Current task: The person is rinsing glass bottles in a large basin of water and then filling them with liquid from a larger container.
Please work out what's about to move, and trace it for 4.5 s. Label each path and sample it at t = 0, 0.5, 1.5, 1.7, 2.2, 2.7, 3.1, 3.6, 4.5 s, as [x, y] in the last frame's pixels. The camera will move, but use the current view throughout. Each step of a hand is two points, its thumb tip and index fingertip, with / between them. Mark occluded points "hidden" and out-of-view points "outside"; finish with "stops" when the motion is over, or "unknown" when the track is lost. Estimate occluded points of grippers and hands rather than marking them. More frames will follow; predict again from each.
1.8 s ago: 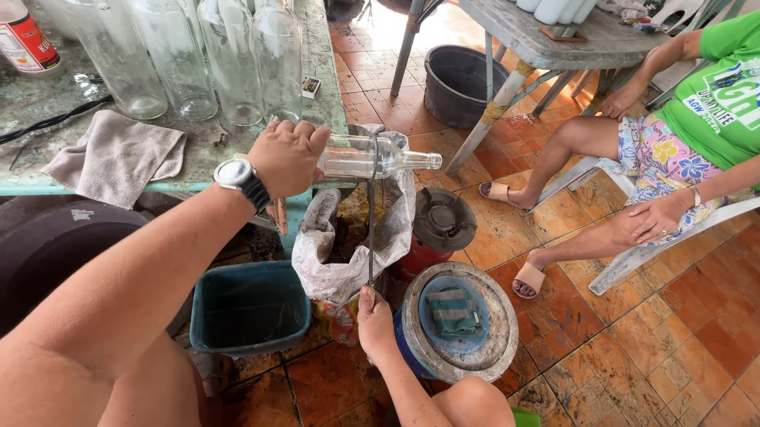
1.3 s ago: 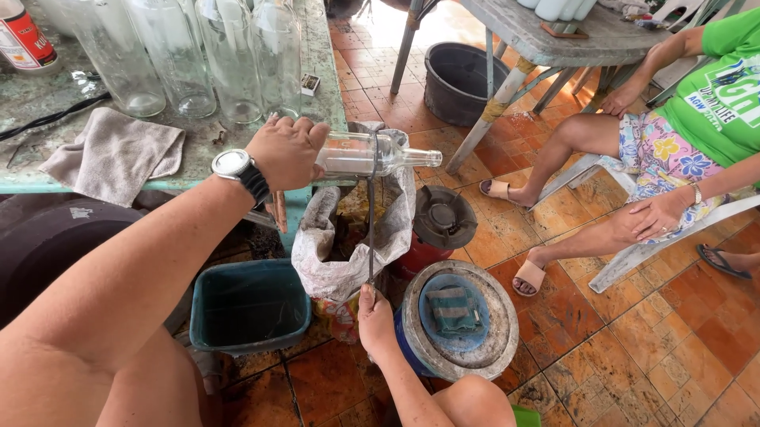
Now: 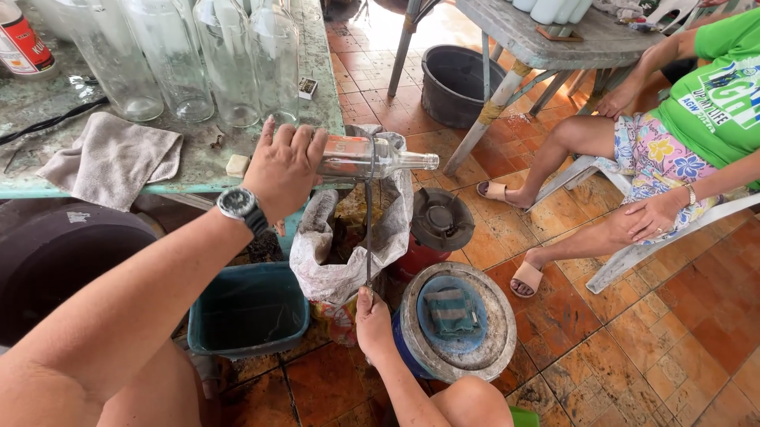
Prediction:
clear glass bottle with orange label: [354, 157] [353, 157] [354, 155] [360, 155] [333, 182] [212, 287] [255, 305] [254, 291] [259, 314]
metal rod with ring end: [369, 235] [369, 235] [425, 242] [451, 248] [481, 266] [507, 271] [514, 264] [508, 269] [495, 266]
left hand: [322, 177]/[326, 131] [323, 178]/[324, 133] [313, 181]/[315, 130] [326, 181]/[321, 132] [309, 202]/[294, 144] [207, 311]/[195, 259] [259, 319]/[259, 287] [250, 307]/[253, 263] [249, 320]/[267, 290]
right hand: [363, 289]/[364, 312] [363, 288]/[363, 313] [406, 280]/[397, 309] [431, 282]/[412, 307] [460, 295]/[437, 311] [481, 299]/[454, 312] [484, 301]/[457, 317] [482, 303]/[456, 318] [473, 304]/[446, 320]

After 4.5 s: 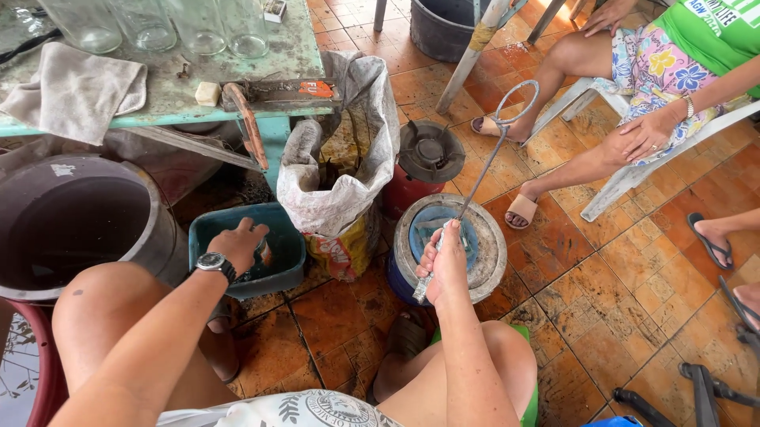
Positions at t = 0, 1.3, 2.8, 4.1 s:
clear glass bottle with orange label: [256, 251] [291, 106] [378, 52] [370, 30]
metal rod with ring end: [479, 181] [475, 186] [373, 145] [420, 139]
left hand: [247, 258]/[262, 229] [302, 102]/[290, 11] [401, 28]/outside [383, 10]/outside
right hand: [458, 221]/[433, 238] [455, 219]/[432, 244] [359, 180]/[336, 199] [396, 178]/[372, 195]

